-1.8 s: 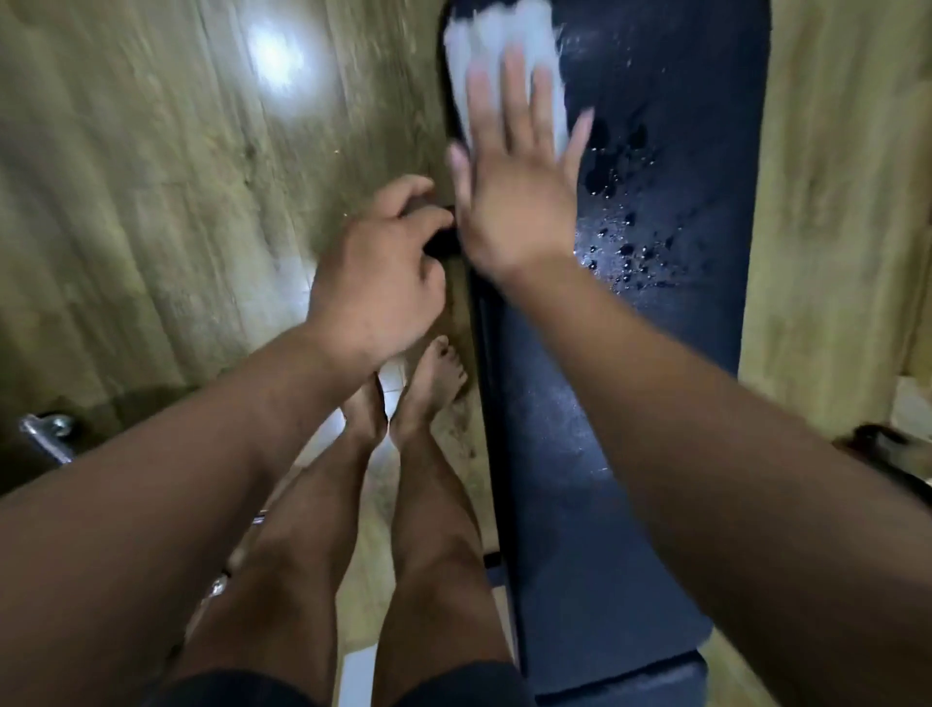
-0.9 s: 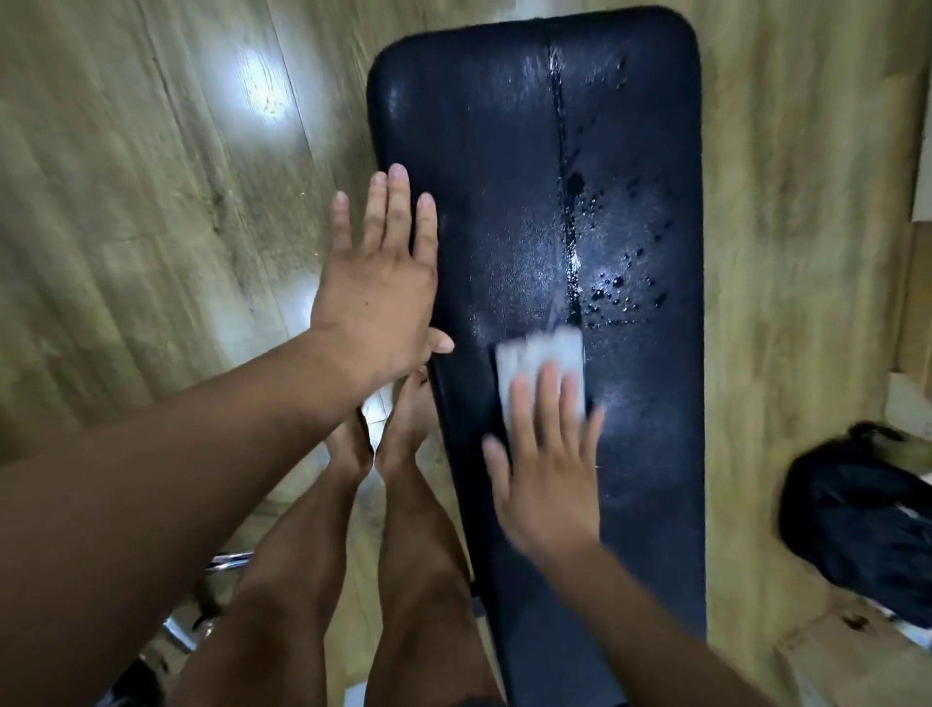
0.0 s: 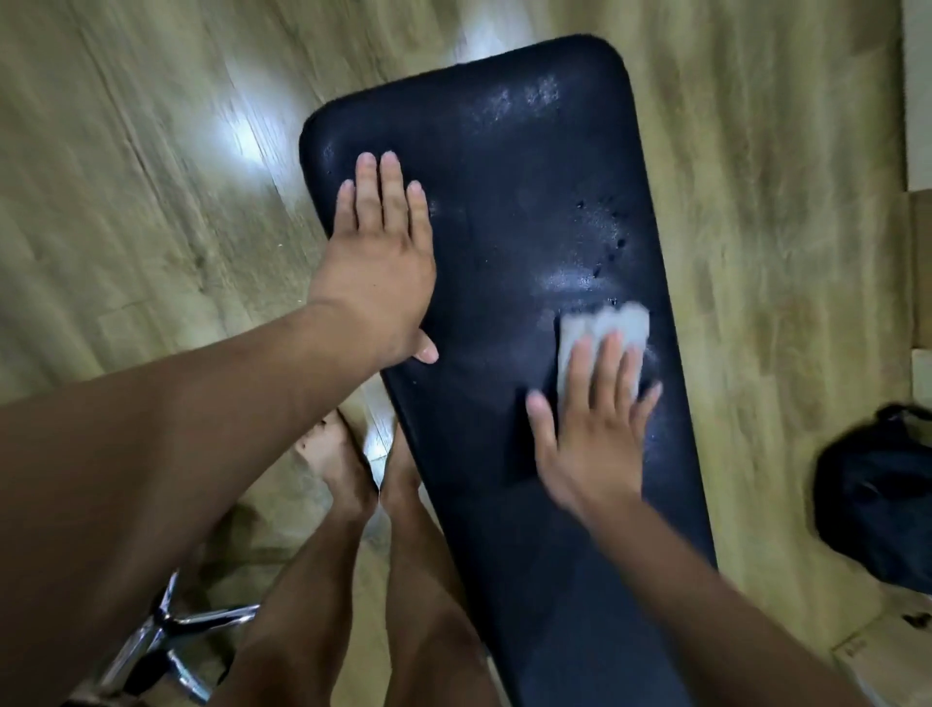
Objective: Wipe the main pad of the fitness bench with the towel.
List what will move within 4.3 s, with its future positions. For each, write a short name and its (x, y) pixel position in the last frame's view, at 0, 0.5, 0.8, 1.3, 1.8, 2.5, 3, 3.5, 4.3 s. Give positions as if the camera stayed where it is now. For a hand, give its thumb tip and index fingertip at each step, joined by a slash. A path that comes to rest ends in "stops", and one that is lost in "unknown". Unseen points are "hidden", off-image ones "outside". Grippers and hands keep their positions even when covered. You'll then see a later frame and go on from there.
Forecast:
small light grey towel: (603, 354) (643, 305) (658, 212) (665, 356) (591, 46) (504, 30) (338, 105) (426, 414) (674, 303)
left hand: (441, 344)/(407, 174) (442, 345)/(405, 174) (441, 343)/(403, 175) (444, 339)/(405, 177) (429, 311)/(402, 178) (425, 306)/(401, 175) (230, 291)/(222, 213) (281, 270)/(313, 169) (470, 278)/(488, 164)
right hand: (535, 394)/(581, 341) (584, 368)/(638, 320) (599, 235)/(667, 202) (648, 367)/(677, 317) (454, 34)/(480, 36) (443, 64)/(456, 44) (301, 162)/(290, 117) (433, 501)/(431, 472) (659, 350)/(663, 330)

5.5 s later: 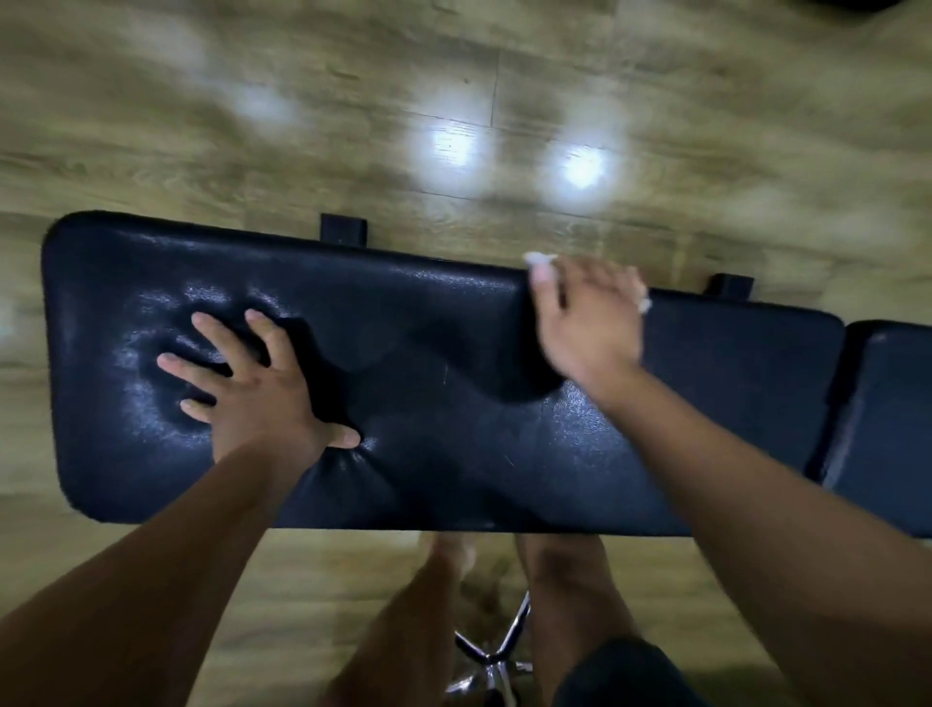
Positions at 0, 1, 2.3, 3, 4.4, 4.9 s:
small light grey towel: (580, 277) (20, 370) (535, 273) (780, 301) (194, 255) (521, 265)
left hand: (367, 432)/(256, 312) (288, 461)/(295, 459) (361, 435)/(263, 308) (360, 435)/(350, 305) (349, 375)/(358, 296) (362, 430)/(353, 304)
right hand: (527, 268)/(542, 268) (29, 377)/(37, 352) (546, 328)/(543, 275) (770, 346)/(777, 316) (138, 198)/(217, 241) (529, 283)/(528, 264)

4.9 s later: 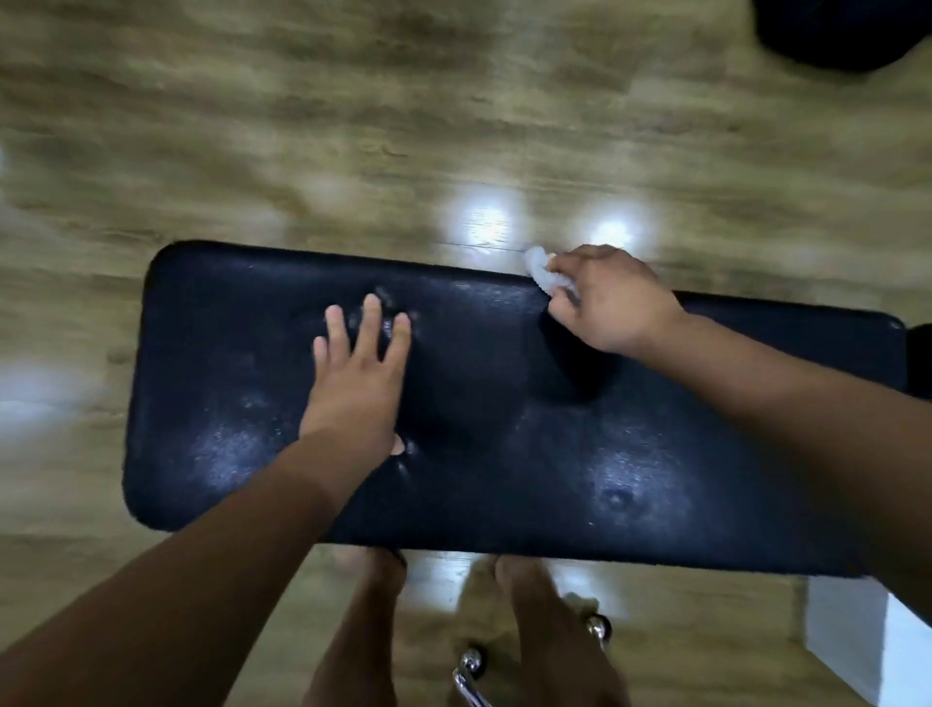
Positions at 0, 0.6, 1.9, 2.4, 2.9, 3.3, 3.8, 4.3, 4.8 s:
small light grey towel: (550, 273) (898, 318) (863, 591) (718, 586) (700, 579) (799, 593) (424, 478) (372, 563) outside
left hand: (401, 438)/(395, 313) (694, 471)/(779, 348) (704, 481)/(784, 349) (671, 464)/(776, 358) (669, 460)/(772, 355) (673, 458)/(773, 355) (582, 538)/(623, 478) (241, 483)/(347, 426) (221, 475)/(300, 412)
right hand: (560, 287)/(557, 274) (911, 335)/(894, 321) (864, 607)/(843, 578) (726, 603)/(727, 576) (675, 586)/(690, 573) (768, 591)/(786, 576) (407, 495)/(416, 495) (326, 569)/(351, 552) outside

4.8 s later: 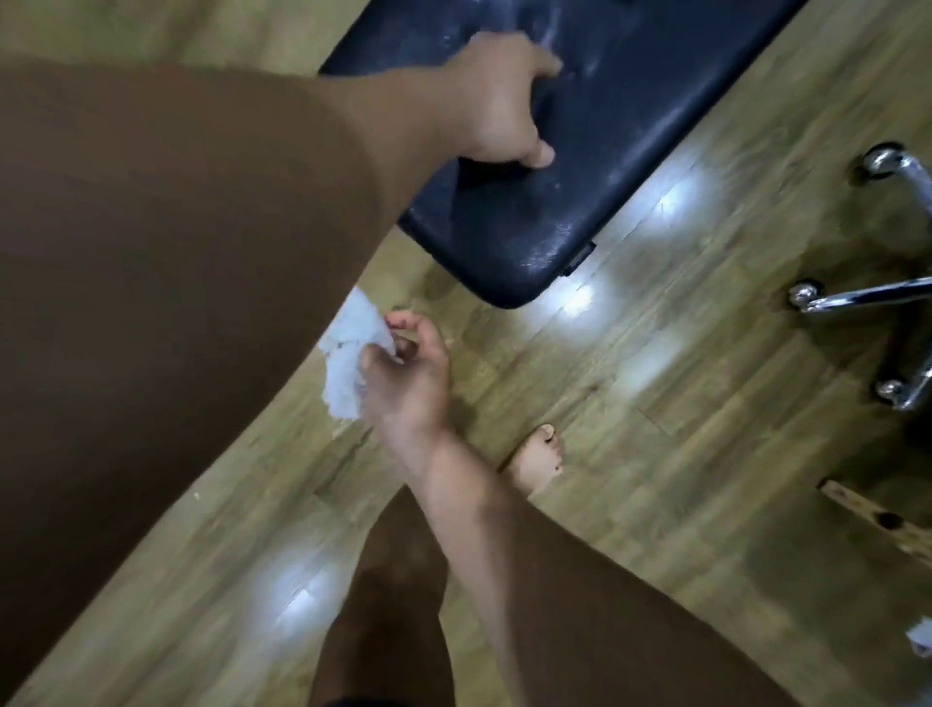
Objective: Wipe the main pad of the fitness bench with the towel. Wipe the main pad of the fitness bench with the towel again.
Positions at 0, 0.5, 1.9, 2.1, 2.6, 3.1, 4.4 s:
small light grey towel: (354, 354) hidden hidden hidden hidden (536, 95) outside

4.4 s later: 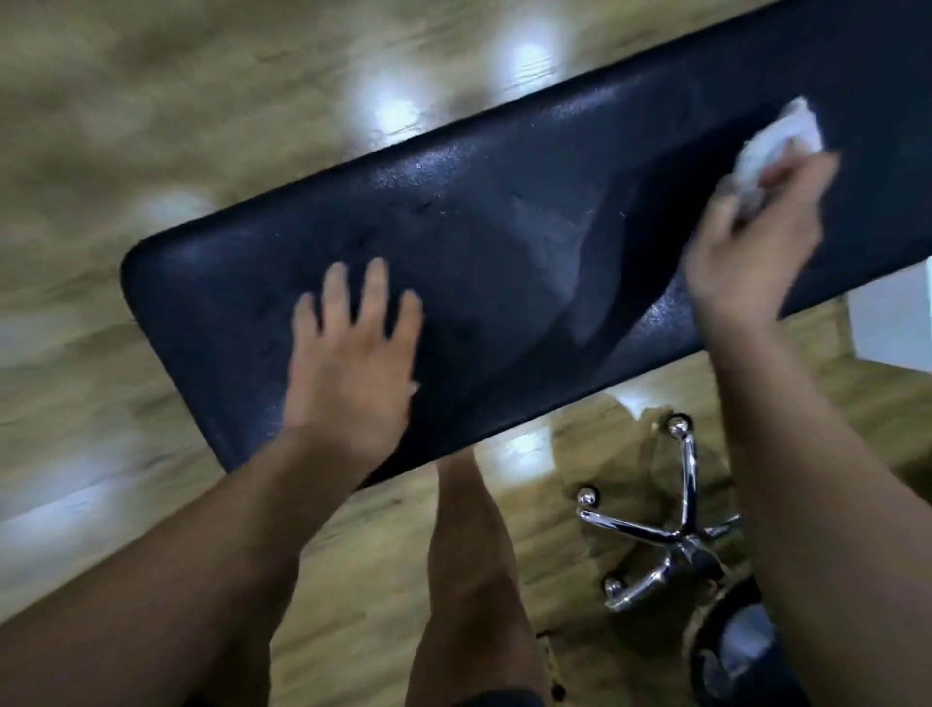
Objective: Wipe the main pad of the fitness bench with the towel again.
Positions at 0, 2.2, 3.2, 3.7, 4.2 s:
small light grey towel: (775, 150) (630, 445) outside outside outside
left hand: (409, 384)/(398, 297) (662, 224)/(624, 211) (600, 262)/(617, 153) outside outside
right hand: (686, 236)/(699, 217) (617, 443)/(618, 411) outside outside outside

